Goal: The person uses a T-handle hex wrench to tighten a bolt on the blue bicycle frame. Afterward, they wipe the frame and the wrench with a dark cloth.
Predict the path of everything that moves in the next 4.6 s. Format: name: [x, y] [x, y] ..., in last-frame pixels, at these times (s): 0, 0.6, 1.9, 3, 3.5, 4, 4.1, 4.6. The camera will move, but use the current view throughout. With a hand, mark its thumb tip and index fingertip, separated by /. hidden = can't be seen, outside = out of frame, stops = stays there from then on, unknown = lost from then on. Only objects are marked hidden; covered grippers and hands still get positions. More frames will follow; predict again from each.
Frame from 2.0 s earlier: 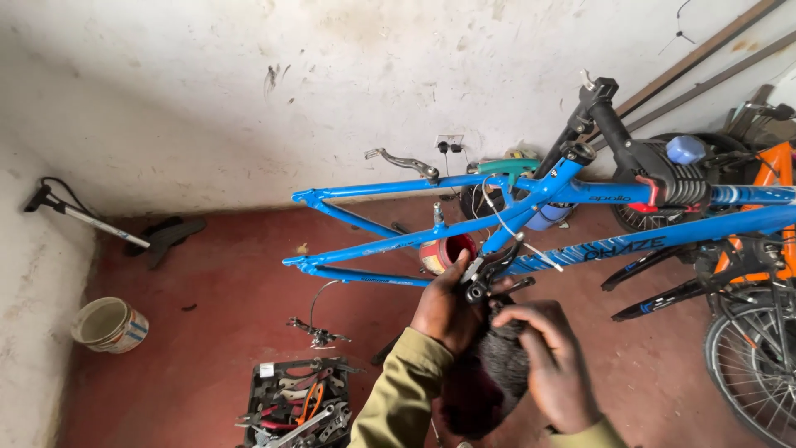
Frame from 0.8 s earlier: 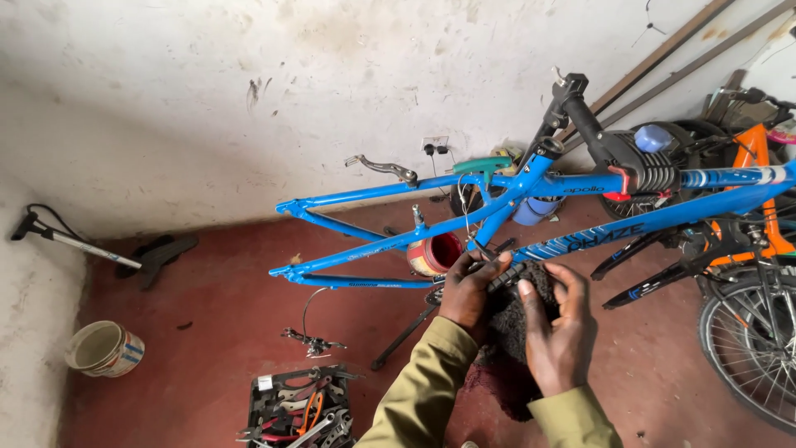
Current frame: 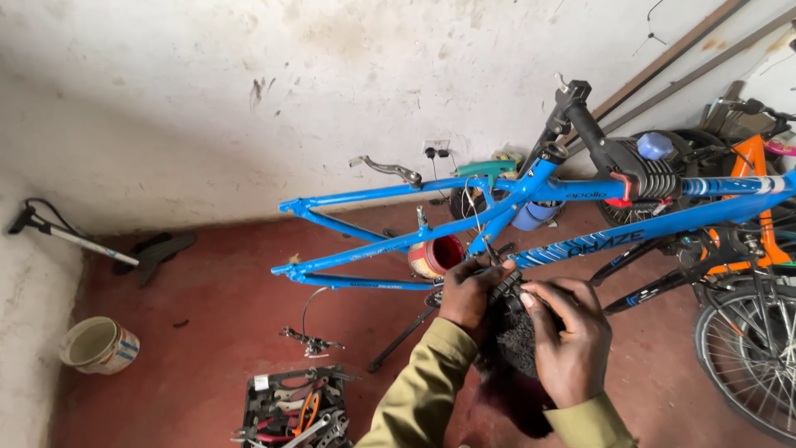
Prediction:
dark fluffy cloth: [512, 351] [501, 356] [520, 286] [583, 327] [482, 313] [496, 318] [517, 301] [471, 267]
black brake arm: [500, 276] [496, 276] hidden [472, 278] [463, 284] [453, 291] [448, 273] [394, 270]
left hand: [515, 266]/[508, 270] [506, 263]/[498, 277] [482, 263]/[496, 266] [458, 246]/[494, 255] [476, 261]/[492, 251] [456, 266]/[462, 256] [441, 266]/[451, 250] [411, 266]/[403, 257]
right hand: [530, 297]/[526, 288] [514, 299]/[509, 290] [546, 317]/[521, 315] [665, 275]/[659, 292] [472, 260]/[516, 237] [497, 266]/[492, 244] [507, 269]/[506, 249] [462, 240]/[495, 202]

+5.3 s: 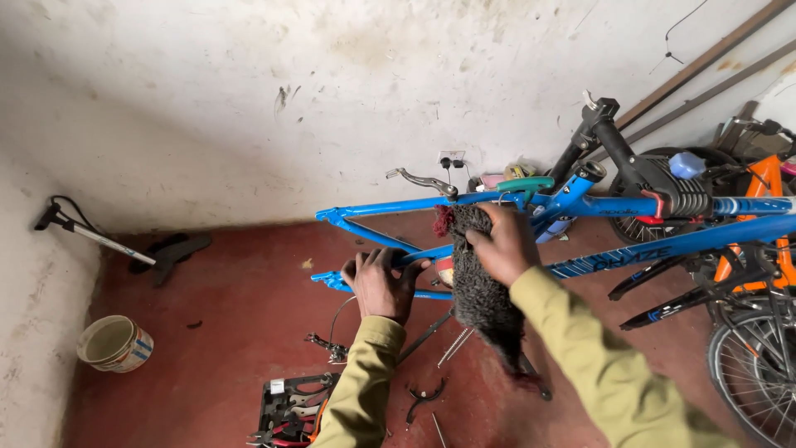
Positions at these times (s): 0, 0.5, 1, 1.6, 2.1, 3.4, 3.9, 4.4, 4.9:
dark fluffy cloth: [483, 289] [466, 275] [447, 297] [444, 333] [419, 272] [358, 301] [370, 292] [369, 302] [322, 297]
black brake arm: [398, 259] [399, 262] [398, 261] hidden hidden [508, 218] [510, 218] [510, 223] [518, 223]
left hand: [433, 263]/[406, 258] [430, 266]/[407, 261] [428, 265]/[402, 257] [421, 308]/[427, 291] [429, 271]/[393, 233] [389, 269]/[367, 272] [425, 286]/[417, 253] [358, 288]/[337, 271] [286, 286]/[282, 291]
right hand: [468, 240]/[470, 213] [474, 220]/[490, 196] [449, 280]/[468, 267] [455, 306]/[439, 301] [464, 223]/[477, 227] [513, 217]/[507, 237] stops

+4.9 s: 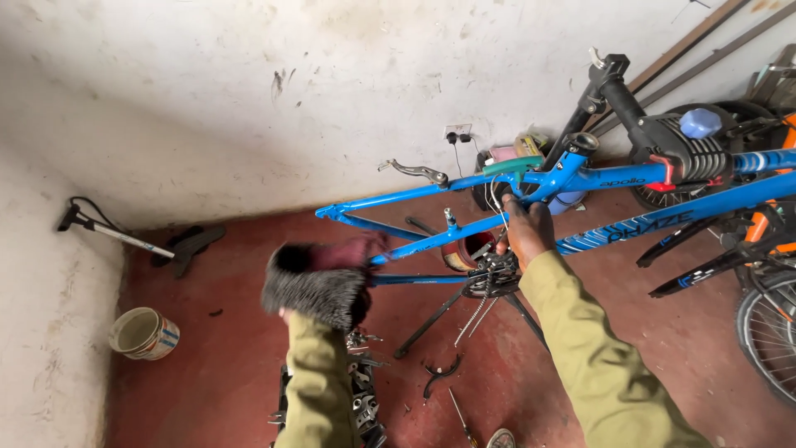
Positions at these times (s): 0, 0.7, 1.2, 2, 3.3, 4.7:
dark fluffy cloth: [321, 284] [445, 350] [411, 321] [358, 299] [492, 366] [471, 293]
black brake arm: [512, 199] [505, 200] [420, 232] [290, 279] hidden [439, 235]
left hand: [283, 275]/[281, 279] [433, 365]/[400, 341] [367, 293]/[396, 291] [314, 256]/[310, 257] [492, 242]/[413, 193] [445, 246]/[443, 216]
right hand: [506, 196]/[502, 217] [502, 195]/[497, 208] [396, 321]/[418, 291] [355, 292]/[365, 285] [513, 313]/[536, 325] [468, 255]/[483, 233]

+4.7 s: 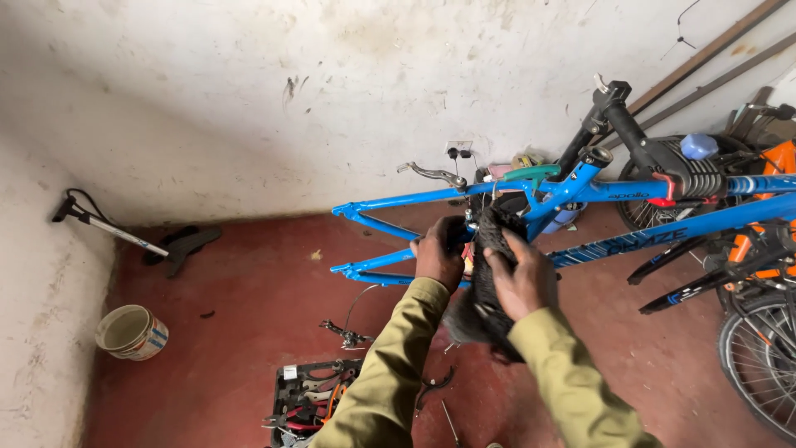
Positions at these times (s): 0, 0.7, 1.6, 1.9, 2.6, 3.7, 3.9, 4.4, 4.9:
dark fluffy cloth: [488, 286] [504, 286] [469, 267] [478, 278] [456, 224] [435, 280] [430, 283] [429, 251] [452, 261]
left hand: [461, 244]/[460, 215] [467, 242]/[462, 216] [442, 243]/[446, 209] [447, 245]/[447, 207] [446, 242]/[431, 194] [444, 249]/[440, 237] [432, 232]/[416, 224] [457, 221]/[439, 201] [466, 227]/[458, 205]
right hand: [488, 250]/[501, 230] [519, 229]/[546, 220] [460, 228]/[482, 219] [493, 224]/[507, 226] [461, 223]/[469, 196] [467, 256]/[482, 226] [464, 249]/[481, 243] [466, 215]/[476, 217] [486, 214]/[476, 201]

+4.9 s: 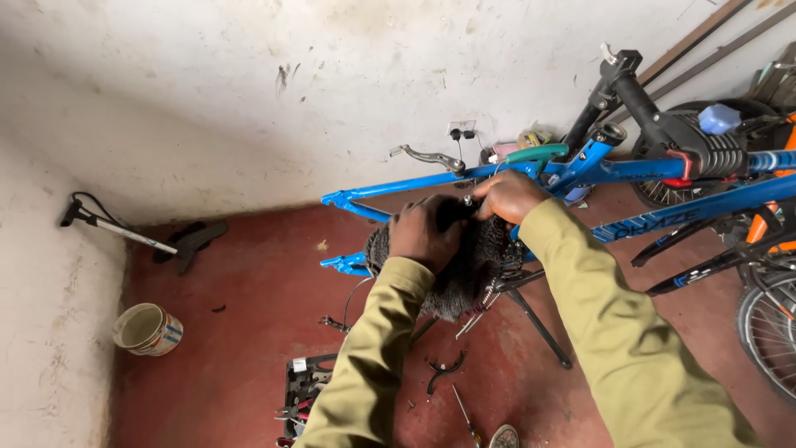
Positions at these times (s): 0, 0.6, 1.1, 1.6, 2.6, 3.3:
dark fluffy cloth: [448, 264] [457, 307] [425, 263] [429, 264] [401, 315] [399, 309]
black brake arm: hidden [446, 238] [444, 197] [454, 198] [455, 270] [454, 256]
left hand: [461, 227]/[452, 204] [462, 253]/[447, 240] [457, 213]/[458, 196] [450, 207]/[457, 195] [454, 271]/[460, 274] [448, 252]/[456, 257]
right hand: [484, 211]/[474, 196] [475, 246]/[482, 209] [479, 243]/[483, 210] [472, 234]/[476, 213] [479, 253]/[478, 219] [475, 256]/[479, 214]

